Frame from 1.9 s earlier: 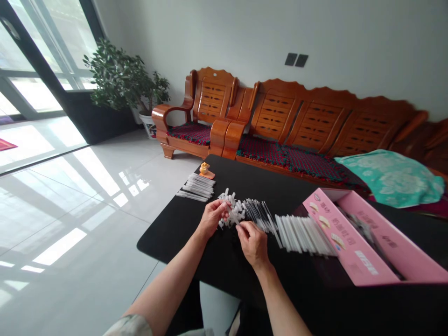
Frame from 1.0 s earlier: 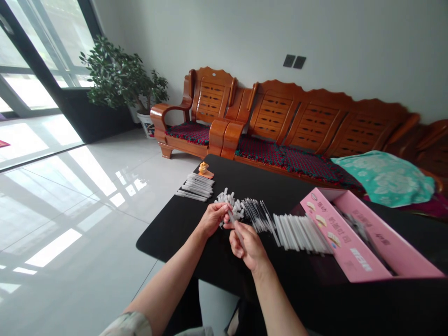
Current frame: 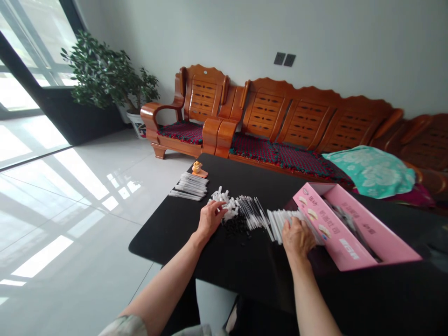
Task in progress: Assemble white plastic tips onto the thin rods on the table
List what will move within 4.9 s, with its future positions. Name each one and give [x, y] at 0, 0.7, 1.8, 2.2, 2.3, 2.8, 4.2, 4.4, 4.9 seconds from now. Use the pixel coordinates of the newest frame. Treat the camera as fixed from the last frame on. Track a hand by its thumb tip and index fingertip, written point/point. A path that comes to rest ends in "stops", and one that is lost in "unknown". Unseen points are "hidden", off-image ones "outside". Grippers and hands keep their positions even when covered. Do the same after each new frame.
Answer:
translucent white pen barrel: [184, 195] [184, 200] [228, 208] [225, 210] [225, 210] [225, 210] [216, 202] [217, 202] [198, 198]
left hand: [227, 209]/[228, 204] [197, 204]/[200, 199] [228, 206]/[230, 206] [225, 203]/[227, 206] [225, 203]/[226, 207] [225, 203]/[225, 208] [220, 200]/[220, 204] [221, 200]/[222, 205] [203, 194]/[204, 197]
right hand: [288, 218]/[289, 222] [267, 220]/[265, 219] [247, 224]/[244, 219] [242, 224]/[240, 221] [241, 224]/[240, 222] [240, 224]/[240, 222] [241, 224]/[240, 224] [240, 223]/[242, 218] [249, 222]/[246, 220]

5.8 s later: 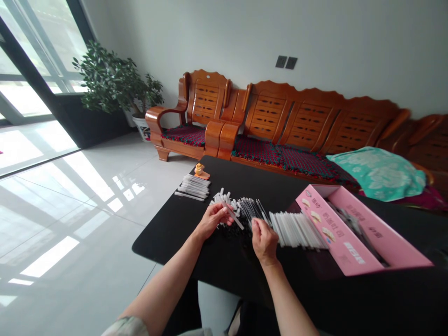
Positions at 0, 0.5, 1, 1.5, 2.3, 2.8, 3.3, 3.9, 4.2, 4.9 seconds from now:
translucent white pen barrel: [232, 216] [231, 221] [228, 224] [229, 230] [228, 226] [241, 223] [282, 228] hidden hidden hidden
translucent white pen barrel: [189, 196] [189, 196] [189, 196] [189, 196] [189, 196] [189, 196] [189, 196] [189, 196] [188, 198] [200, 206]
left hand: [228, 207]/[233, 209] [225, 206]/[231, 204] [224, 206]/[228, 210] [223, 205]/[226, 210] [224, 206]/[227, 211] [220, 203]/[222, 200] [223, 207]/[223, 203] [202, 201]/[205, 195] [200, 204]/[203, 199] [217, 204]/[220, 204]
right hand: [256, 222]/[252, 220] [234, 222]/[229, 230] [231, 223]/[223, 229] [228, 221]/[218, 228] [229, 220]/[220, 228] [243, 230]/[239, 227] [284, 222]/[284, 224] [266, 220]/[265, 219] [269, 221]/[267, 221] [262, 222]/[259, 220]

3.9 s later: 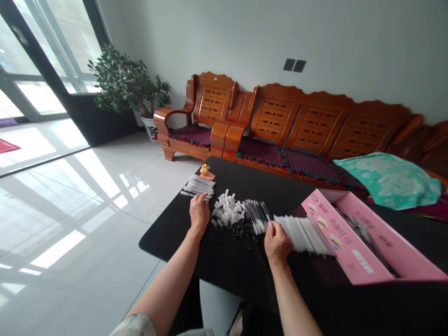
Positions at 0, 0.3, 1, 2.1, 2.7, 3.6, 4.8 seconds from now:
translucent white pen barrel: [195, 196] [194, 198] [206, 206] [230, 211] stops
left hand: [207, 202]/[210, 195] [205, 205]/[208, 199] [222, 205]/[225, 205] [230, 204]/[232, 207] stops
right hand: [271, 223]/[270, 222] [274, 224]/[272, 224] [267, 225]/[264, 223] [248, 228]/[246, 223] [247, 228]/[246, 227] stops

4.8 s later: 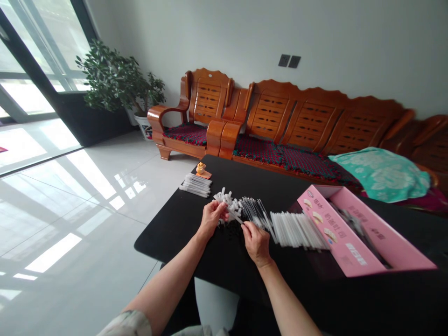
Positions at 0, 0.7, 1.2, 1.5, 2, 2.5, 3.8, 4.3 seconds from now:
translucent white pen barrel: [225, 209] [219, 204] [196, 197] [206, 201] [233, 216] [231, 213] [294, 228] hidden
thin pen refill rod: hidden [236, 218] [252, 213] [257, 209] hidden hidden hidden hidden
left hand: [227, 203]/[227, 208] [222, 200]/[222, 206] [196, 193]/[199, 196] [208, 195]/[211, 197] [232, 211]/[238, 210] [228, 205]/[231, 206] [225, 206]/[224, 203] [206, 197]/[209, 194]
right hand: [245, 225]/[242, 225] [244, 224]/[243, 220] [258, 223]/[255, 221] [264, 220]/[263, 223] [244, 227]/[242, 222] [240, 224]/[238, 225] [294, 220]/[295, 223] [252, 215]/[251, 217]

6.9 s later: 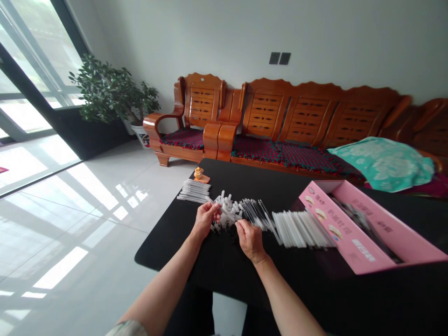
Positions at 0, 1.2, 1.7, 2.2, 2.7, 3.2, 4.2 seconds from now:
translucent white pen barrel: [220, 208] [221, 210] [222, 210] [222, 211] [222, 211] [221, 210] [202, 202]
left hand: [219, 204]/[220, 207] [220, 205]/[221, 209] [220, 205]/[221, 209] [221, 205]/[221, 209] [221, 206]/[222, 210] [221, 205]/[221, 210] [209, 199]/[211, 203]
right hand: [239, 224]/[235, 226] [238, 223]/[236, 223] [238, 223]/[236, 224] [239, 223]/[237, 223] [239, 223]/[237, 224] [237, 224]/[236, 225] [253, 221]/[249, 223]

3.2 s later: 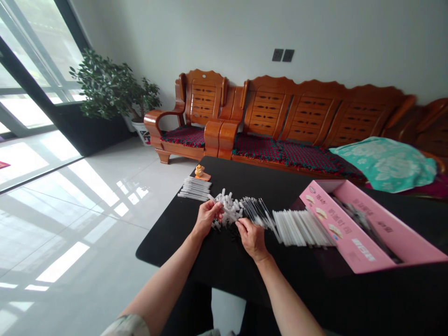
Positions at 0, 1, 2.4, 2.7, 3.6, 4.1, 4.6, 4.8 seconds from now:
translucent white pen barrel: [222, 208] [203, 200] [232, 220] [232, 219] [301, 230] hidden hidden hidden
left hand: [222, 203]/[222, 208] [210, 197]/[212, 201] [230, 209]/[232, 213] [229, 208]/[231, 212] [232, 211]/[233, 204] [231, 210]/[232, 203] [204, 203]/[207, 197] [204, 206]/[207, 200]
right hand: [238, 222]/[237, 223] [254, 220]/[250, 221] [239, 223]/[236, 232] [236, 222]/[232, 230] [303, 222]/[304, 226] [270, 215]/[267, 215] [254, 219]/[251, 220] [256, 219]/[253, 220]

